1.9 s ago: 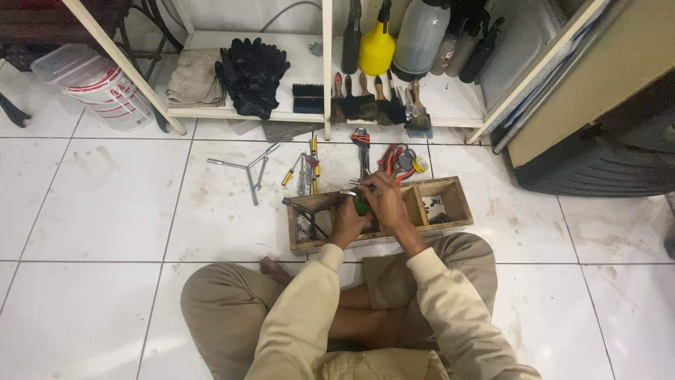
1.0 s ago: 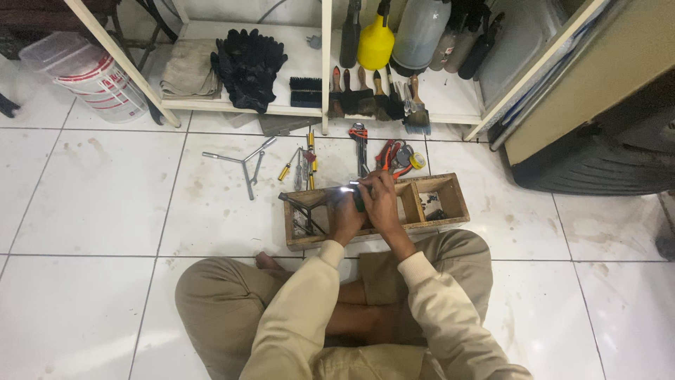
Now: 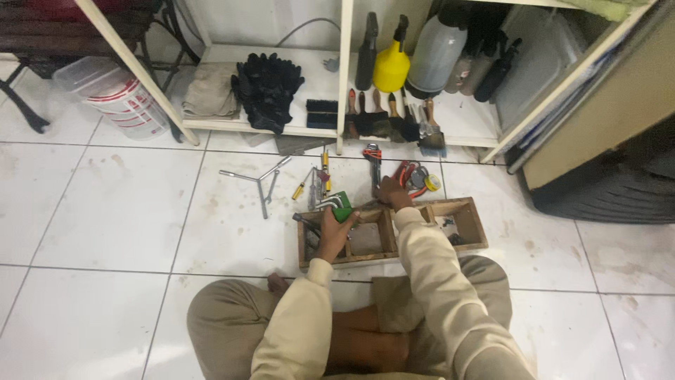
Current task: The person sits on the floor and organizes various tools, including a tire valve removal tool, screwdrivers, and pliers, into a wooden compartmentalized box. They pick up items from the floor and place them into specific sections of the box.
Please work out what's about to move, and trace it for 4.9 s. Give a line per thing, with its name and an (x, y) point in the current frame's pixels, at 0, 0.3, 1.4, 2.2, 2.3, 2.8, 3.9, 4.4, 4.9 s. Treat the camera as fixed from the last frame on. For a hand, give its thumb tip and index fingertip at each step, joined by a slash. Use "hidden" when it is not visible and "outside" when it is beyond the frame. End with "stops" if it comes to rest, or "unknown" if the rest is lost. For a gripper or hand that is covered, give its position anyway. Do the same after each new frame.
hex key set in green holder: (339, 206) (342, 208) (359, 218) (371, 219) (370, 220) (353, 203) (417, 225) (416, 221) (412, 225)
large silver L-shaped hex key: hidden hidden (410, 196) (404, 202) (406, 203) (430, 201) (454, 215) (454, 210) (453, 206)
left hand: (356, 211)/(343, 210) (360, 212)/(347, 212) (369, 227)/(360, 218) (383, 226)/(372, 221) (384, 227)/(372, 222) (366, 209)/(359, 204) (417, 224)/(410, 215) (408, 230)/(407, 237) (423, 250)/(418, 260)
right hand: (380, 189)/(383, 185) (381, 192)/(383, 193) (442, 166)/(439, 161) (425, 182)/(423, 160) (427, 183)/(423, 158) (438, 185)/(433, 172) (470, 200)/(466, 193) (477, 189)/(473, 181) (472, 186)/(469, 177)

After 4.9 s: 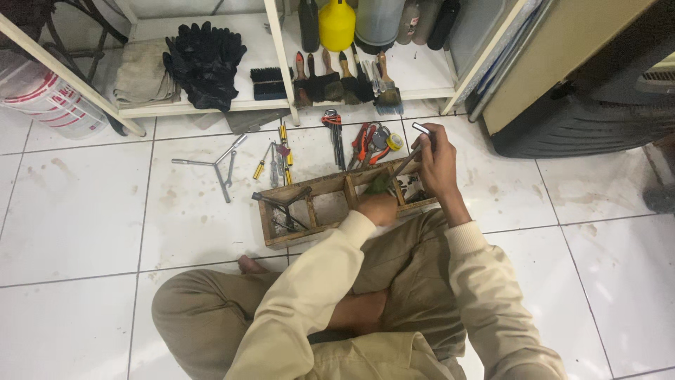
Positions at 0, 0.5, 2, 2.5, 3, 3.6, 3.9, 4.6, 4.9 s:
large silver L-shaped hex key: (408, 159) (407, 156) (372, 176) stops
left hand: (391, 208)/(388, 219) (380, 195)/(375, 177) (355, 185)/(362, 177) (367, 193)/(358, 199) (338, 201)/(335, 202) (258, 175)/(263, 176) (227, 180)/(221, 177) (231, 183)/(222, 181) (240, 181)/(226, 180)
right hand: (424, 135)/(420, 127) (423, 134)/(419, 127) (376, 165)/(373, 158) (374, 167)/(371, 149) (333, 189)/(328, 182) (241, 327)/(239, 324) (232, 325)/(224, 328) (250, 175)/(240, 177) (281, 169)/(274, 166)

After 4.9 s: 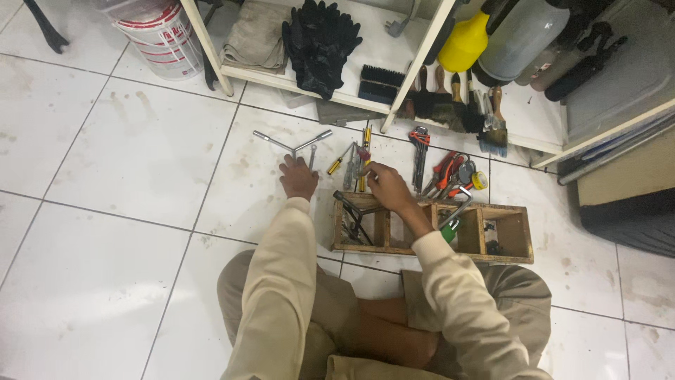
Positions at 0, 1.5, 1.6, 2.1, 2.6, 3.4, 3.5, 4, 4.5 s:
small silver wrench: (312, 157) hidden (340, 152) (358, 168) (371, 214) hidden hidden hidden hidden
left hand: (314, 173)/(300, 167) (335, 147)/(335, 146) (344, 154)/(347, 151) (355, 161)/(356, 156) (374, 210)/(373, 206) (317, 176)/(317, 176) (311, 177)/(312, 186) (301, 186)/(296, 186) (299, 183)/(291, 183)
right hand: (370, 178)/(364, 173) (367, 165)/(369, 145) (369, 159)/(374, 140) (358, 175)/(355, 169) (368, 221)/(369, 218) (366, 222)/(363, 219) (366, 217)/(361, 214) (366, 209)/(361, 206) (369, 210)/(364, 208)

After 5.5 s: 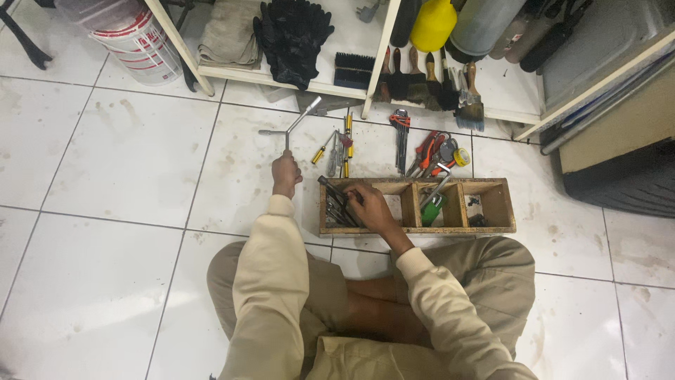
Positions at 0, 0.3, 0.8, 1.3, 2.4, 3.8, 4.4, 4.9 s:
silver Y-shaped socket wrench: (287, 132) (295, 125) (303, 130) (308, 122) (363, 148) (358, 183) (349, 182) (349, 189)
left hand: (292, 153)/(293, 161) (301, 147)/(298, 158) (307, 149)/(303, 160) (314, 145)/(307, 159) (361, 180)/(359, 190) (315, 148)/(332, 160) (288, 149)/(298, 169) (297, 159)/(300, 166)
right hand: (350, 193)/(346, 191) (351, 192)/(346, 190) (351, 191)/(346, 189) (351, 192)/(347, 189) (350, 157)/(351, 155) (367, 166)/(362, 175) (393, 169)/(380, 164) (403, 189)/(379, 183)

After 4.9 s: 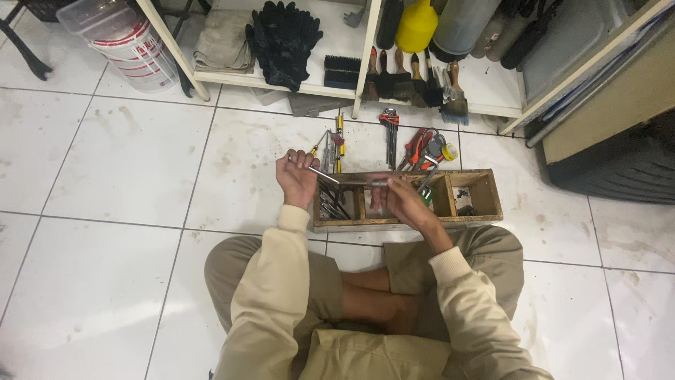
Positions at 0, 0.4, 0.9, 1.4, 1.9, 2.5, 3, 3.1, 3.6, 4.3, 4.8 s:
silver Y-shaped socket wrench: (340, 183) (340, 192) (340, 194) (337, 187) (345, 177) (355, 189) (353, 193) (353, 190) (350, 192) (333, 187) (335, 185)
left hand: (288, 155)/(292, 162) (319, 149)/(321, 136) (341, 160)/(346, 147) (342, 179)/(348, 175) (351, 192)/(356, 175) (359, 193)/(362, 178) (334, 182)/(334, 180) (329, 185)/(328, 183) (323, 199)/(322, 195) (292, 193)/(292, 185) (294, 193)/(291, 188)
right hand: (390, 178)/(368, 174) (355, 237)/(348, 230) (330, 237)/(317, 228) (320, 210)/(310, 192) (366, 187)/(361, 165) (362, 167)/(360, 161) (359, 174)/(353, 174) (360, 174)/(350, 170) (358, 174)/(349, 170) (351, 183)/(342, 174) (346, 186)/(335, 175)

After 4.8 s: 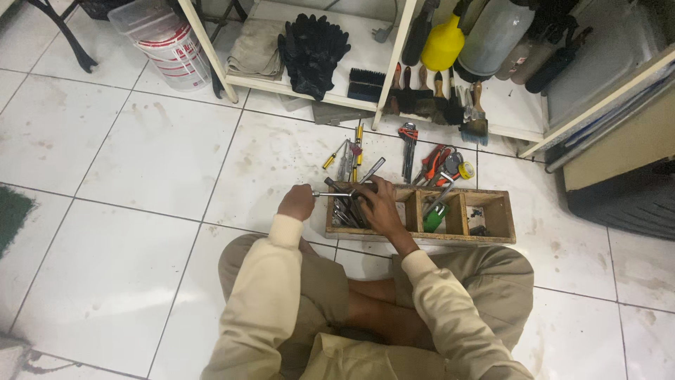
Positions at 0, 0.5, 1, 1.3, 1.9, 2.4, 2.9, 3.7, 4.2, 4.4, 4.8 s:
black rectangular brush: (364, 92) (364, 92) (364, 92) (364, 92) (364, 92) (364, 92) (364, 91) (347, 94) (339, 113) (359, 116) (415, 125)
left hand: (310, 198)/(307, 193) (321, 196)/(315, 186) (321, 190)/(316, 185) (322, 187)/(315, 183) (324, 210)/(321, 214) (329, 174)/(329, 172) (324, 130)/(324, 122) (333, 124)/(328, 114) (330, 130)/(325, 113) (346, 135)/(345, 110) (346, 149)/(352, 124)
right hand: (361, 196)/(352, 185) (365, 194)/(357, 183) (376, 176)/(375, 171) (357, 185)/(354, 178) (350, 195)/(339, 185) (359, 147)/(353, 142) (362, 109)/(362, 93) (353, 103)/(346, 89) (342, 125)/(336, 103) (359, 130)/(355, 107) (411, 134)/(415, 114)

